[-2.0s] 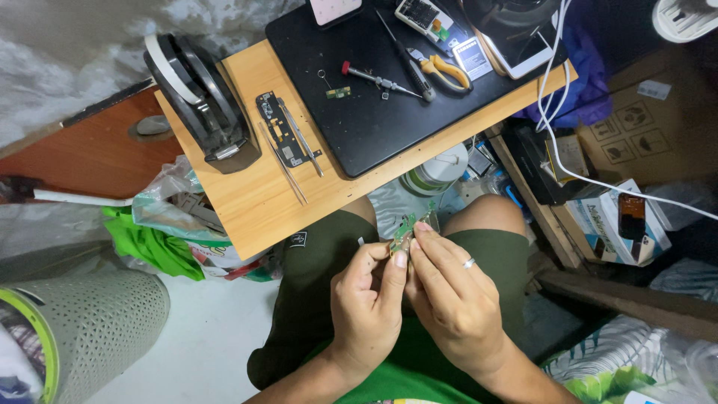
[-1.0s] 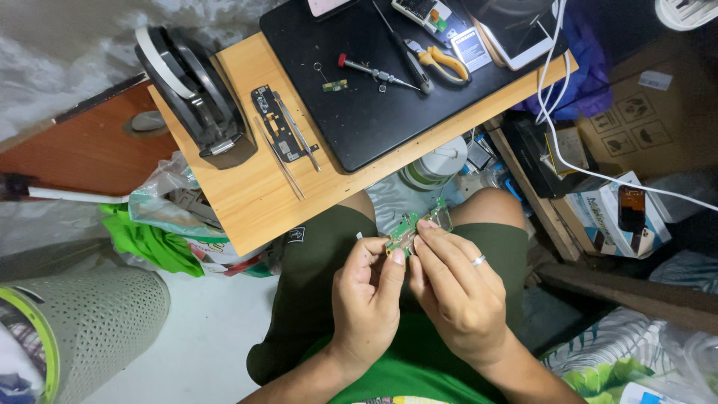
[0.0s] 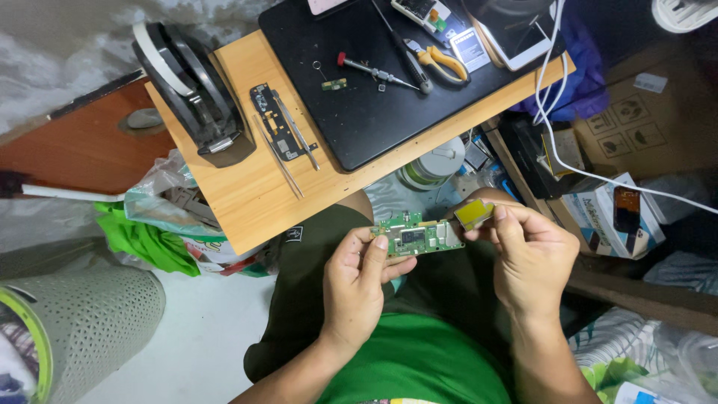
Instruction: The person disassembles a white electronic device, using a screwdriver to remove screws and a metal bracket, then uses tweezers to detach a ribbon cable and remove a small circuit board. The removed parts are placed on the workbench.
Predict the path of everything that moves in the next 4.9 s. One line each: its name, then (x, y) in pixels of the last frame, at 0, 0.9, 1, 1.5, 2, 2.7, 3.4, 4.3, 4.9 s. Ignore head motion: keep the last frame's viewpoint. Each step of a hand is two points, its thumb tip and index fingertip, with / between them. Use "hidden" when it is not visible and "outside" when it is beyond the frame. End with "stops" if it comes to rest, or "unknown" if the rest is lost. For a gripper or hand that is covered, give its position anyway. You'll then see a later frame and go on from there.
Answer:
green circuit board: (417, 237) (425, 257) (426, 257) (416, 225) (420, 224) (427, 226) (418, 212) stops
small yellow metal shield plate: (472, 213) (331, 114) stops
left hand: (381, 236)/(394, 242) (394, 250)/(406, 252) (392, 249)/(404, 252) (376, 221)/(390, 219) (379, 219)/(395, 218) (384, 220)/(402, 219) (395, 210)/(399, 187) (396, 209)/(393, 182) (399, 210)/(395, 182)
right hand: (498, 208)/(484, 203) (343, 91)/(351, 90) (349, 104)/(351, 100) (433, 260)/(447, 186) (434, 244)/(449, 199) (442, 248)/(457, 195) (417, 262)/(450, 218) (416, 265)/(431, 233) (415, 264)/(432, 235)

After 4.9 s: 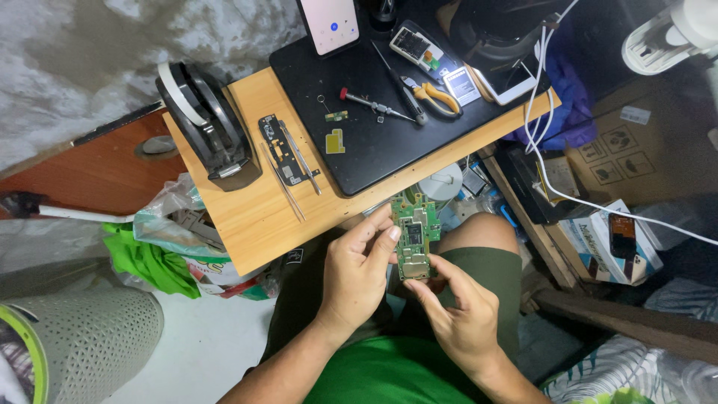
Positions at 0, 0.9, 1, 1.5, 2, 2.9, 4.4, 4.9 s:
green circuit board: (413, 237) (414, 238) (414, 238) (414, 237) (407, 234) (423, 208) stops
left hand: (397, 231)/(393, 205) (397, 232)/(395, 206) (397, 232)/(395, 206) (397, 231)/(395, 206) (387, 239)/(376, 204) (403, 244)/(391, 211) stops
right hand: (412, 283)/(428, 255) (410, 284)/(426, 256) (411, 284)/(426, 256) (411, 282)/(427, 256) (430, 266)/(442, 218) (455, 198)/(448, 184) (451, 197)/(444, 182) (451, 193)/(441, 181)

